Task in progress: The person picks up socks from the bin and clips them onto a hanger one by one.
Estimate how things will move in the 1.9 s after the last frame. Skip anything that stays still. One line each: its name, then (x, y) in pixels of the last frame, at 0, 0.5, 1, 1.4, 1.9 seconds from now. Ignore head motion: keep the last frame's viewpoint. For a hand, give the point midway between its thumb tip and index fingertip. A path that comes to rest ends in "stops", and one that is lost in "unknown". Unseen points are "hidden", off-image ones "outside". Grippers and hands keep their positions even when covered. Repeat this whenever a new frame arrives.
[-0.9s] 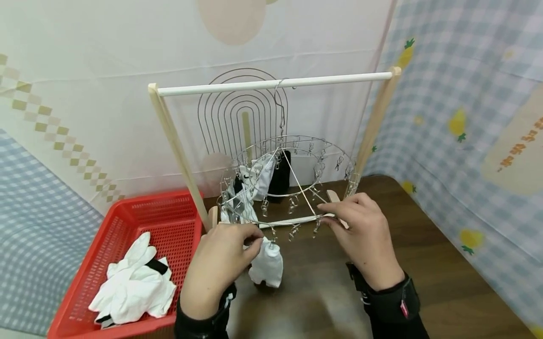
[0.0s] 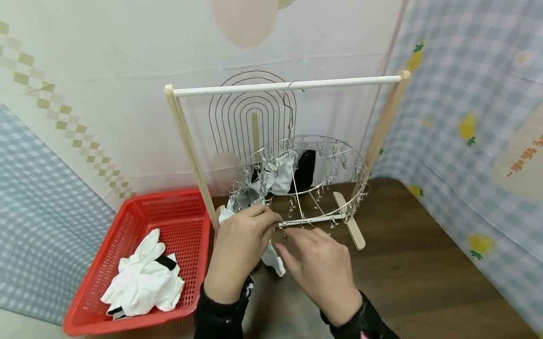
left hand: (281, 221) (278, 220) (276, 219) (279, 219) (160, 236)

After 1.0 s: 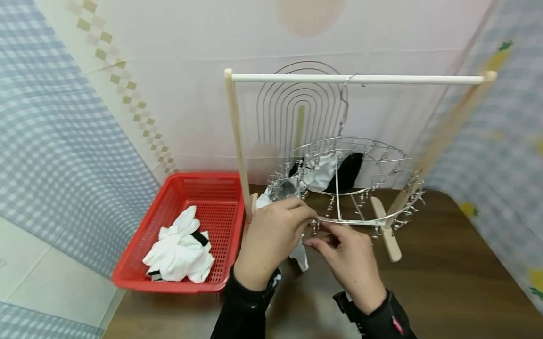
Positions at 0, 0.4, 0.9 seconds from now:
left hand: (314, 217) (317, 218) (197, 214)

